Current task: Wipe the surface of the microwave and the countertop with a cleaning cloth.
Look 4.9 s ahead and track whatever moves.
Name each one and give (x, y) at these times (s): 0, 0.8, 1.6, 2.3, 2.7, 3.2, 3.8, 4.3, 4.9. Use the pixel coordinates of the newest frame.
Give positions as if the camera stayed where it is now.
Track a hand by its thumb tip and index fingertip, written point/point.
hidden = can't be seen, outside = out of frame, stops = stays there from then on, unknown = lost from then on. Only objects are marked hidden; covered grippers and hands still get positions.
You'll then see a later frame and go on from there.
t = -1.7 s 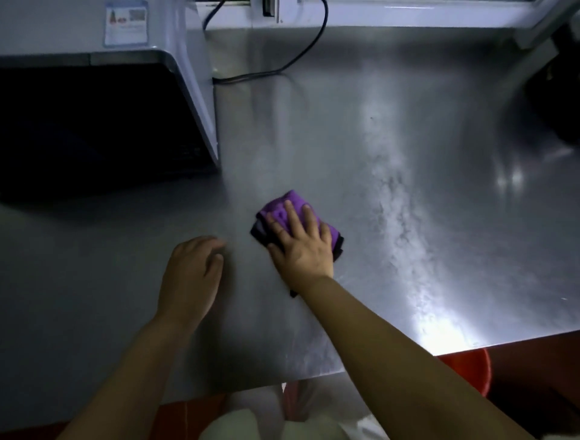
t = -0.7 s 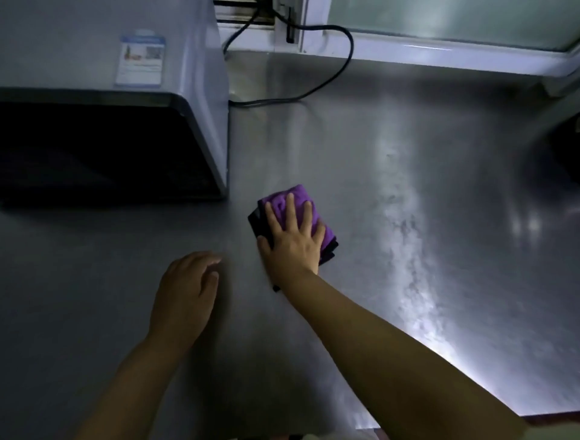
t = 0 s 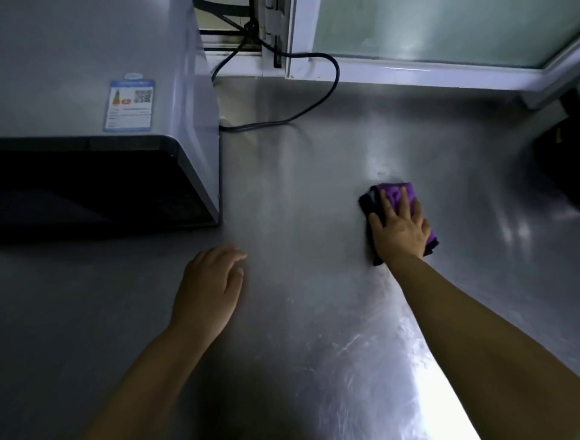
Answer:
purple cleaning cloth: (397, 218) (275, 166) (299, 138) (359, 119) (403, 144) (423, 254) (356, 396) outside (383, 435)
left hand: (235, 267)/(243, 254) (235, 246)/(241, 235) (266, 224)/(270, 208) (304, 211)/(309, 200) (327, 228)/(332, 214) (354, 279)/(361, 265) (266, 406)/(271, 379) (326, 432)/(342, 406) (368, 371)/(369, 366)
right hand: (371, 215)/(383, 193) (250, 175)/(250, 152) (272, 142)/(278, 115) (337, 129)/(336, 109) (379, 156)/(377, 132) (393, 270)/(392, 238) (327, 429)/(313, 387) outside/(381, 406) (410, 393)/(405, 384)

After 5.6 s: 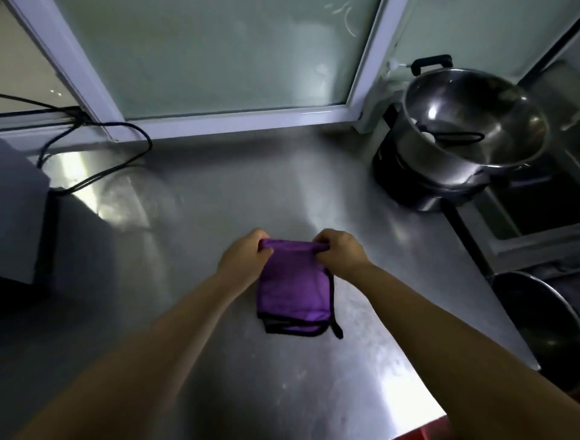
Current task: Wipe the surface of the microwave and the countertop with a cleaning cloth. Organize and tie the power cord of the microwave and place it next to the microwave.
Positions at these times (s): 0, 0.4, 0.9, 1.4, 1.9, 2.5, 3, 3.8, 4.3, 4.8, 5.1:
purple cleaning cloth: (295, 286) (299, 218) stops
black microwave power cord: (150, 141) (150, 141) (150, 141) (146, 132) (124, 152) (7, 114) outside outside outside outside outside
left hand: (268, 247)/(266, 247) (268, 189)/(269, 181) (203, 174)/(200, 157) (36, 161)/(38, 138) outside outside outside outside unknown
right hand: (322, 257)/(311, 249) (321, 187)/(312, 174) (259, 176)/(250, 166) (126, 132)/(128, 116) (90, 141)/(82, 152) outside outside outside outside outside outside

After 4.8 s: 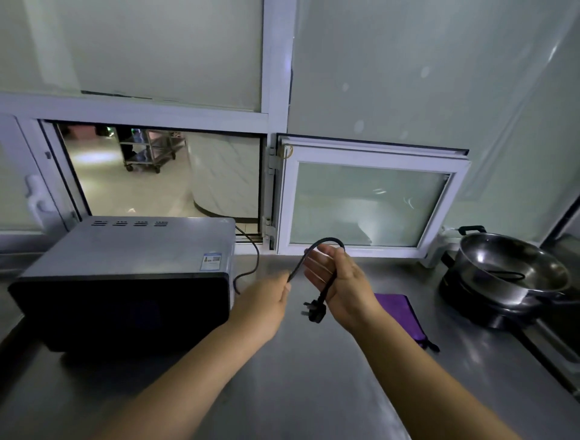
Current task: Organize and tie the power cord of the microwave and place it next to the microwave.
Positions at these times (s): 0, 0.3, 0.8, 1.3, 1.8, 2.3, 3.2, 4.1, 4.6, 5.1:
black microwave power cord: (308, 253) (315, 274) (316, 297) (279, 298) (294, 282) (316, 245) (319, 242) (292, 204) (299, 207) (293, 218)
left hand: (287, 279)/(286, 288) (294, 291)/(298, 285) (256, 289)/(256, 289) (262, 263)/(264, 260) (258, 257)/(261, 253) (285, 243)/(291, 231) (292, 260)/(295, 253) (279, 201)/(278, 197) (281, 213)/(281, 216) (268, 196)/(271, 193)
right hand: (331, 249)/(315, 247) (303, 259)/(313, 255) (329, 253)/(335, 244) (261, 289)/(267, 278) (281, 270)/(281, 276) (313, 232)/(311, 238) (325, 222)/(317, 225) (278, 208)/(284, 202) (290, 207)/(288, 200) (280, 221)/(285, 217)

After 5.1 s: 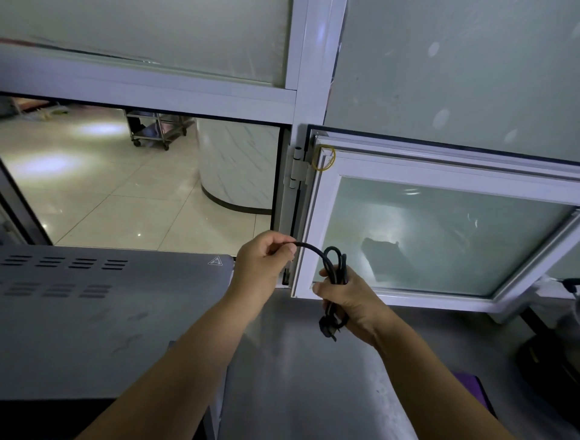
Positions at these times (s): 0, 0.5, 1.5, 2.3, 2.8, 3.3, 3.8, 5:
black microwave power cord: (333, 289) (332, 295) (330, 322) (328, 327) (324, 323) (317, 311) (304, 286) (271, 225)
left hand: (291, 245)/(297, 242) (301, 269)/(308, 273) (292, 308)/(318, 271) (290, 296)/(297, 287) (285, 312)/(310, 281) (269, 320)/(285, 308) (297, 297)/(291, 284) (272, 237)/(269, 248)
right hand: (310, 288)/(317, 277) (309, 279)/(318, 282) (299, 312)/(301, 317) (310, 335)/(301, 326) (315, 331)/(311, 337) (310, 320)/(305, 302) (308, 292)/(308, 272) (325, 151)/(323, 159)

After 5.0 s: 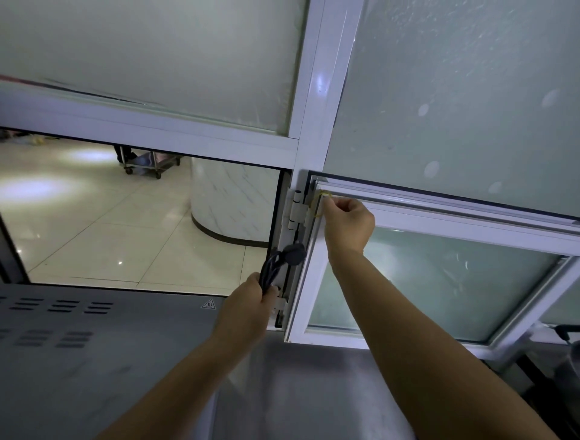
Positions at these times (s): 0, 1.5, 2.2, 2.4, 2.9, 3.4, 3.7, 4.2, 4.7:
black microwave power cord: (272, 270) (264, 305) (304, 317) (310, 322) (311, 337) (284, 305) (274, 306) (271, 314) (296, 319)
yellow rubber band: (324, 195) (282, 300) (320, 307) (312, 317) (312, 339) (301, 315) (288, 318) (300, 323) (309, 337)
left hand: (272, 283)/(269, 295) (280, 307)/(276, 330) (290, 326)/(286, 327) (282, 328)/(286, 326) (305, 343)/(315, 310) (283, 315)/(286, 300) (286, 310)/(280, 304) (282, 328)/(277, 317) (295, 329)/(301, 307)
right hand: (327, 198)/(325, 206) (300, 310)/(282, 304) (307, 332)/(310, 295) (303, 340)/(310, 314) (303, 355)/(310, 321) (329, 327)/(324, 336) (302, 343)/(304, 366) (355, 325)/(360, 334) (350, 325)/(326, 295)

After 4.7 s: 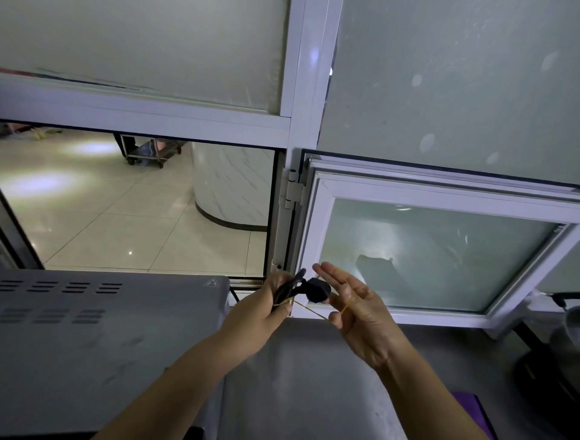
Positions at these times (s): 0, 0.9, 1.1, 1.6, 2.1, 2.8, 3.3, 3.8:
black microwave power cord: (292, 290) (307, 320) (311, 335) (288, 386) (242, 383) (237, 387) (230, 390) (213, 423)
yellow rubber band: (302, 304) (294, 321) (294, 332) (288, 383) (244, 381) (240, 384) (231, 388) (215, 416)
left hand: (291, 299)/(296, 280) (305, 337)/(296, 303) (304, 354)/(296, 324) (240, 323)/(241, 304) (194, 337)/(200, 324) (198, 337)/(213, 331) (178, 367)/(195, 359) (171, 394)/(190, 389)
right hand: (338, 290)/(319, 267) (322, 323)/(323, 289) (324, 309)/(316, 297) (299, 389)/(299, 382) (250, 393)/(251, 387) (260, 398)/(257, 383) (251, 401)/(238, 393) (273, 420)/(263, 409)

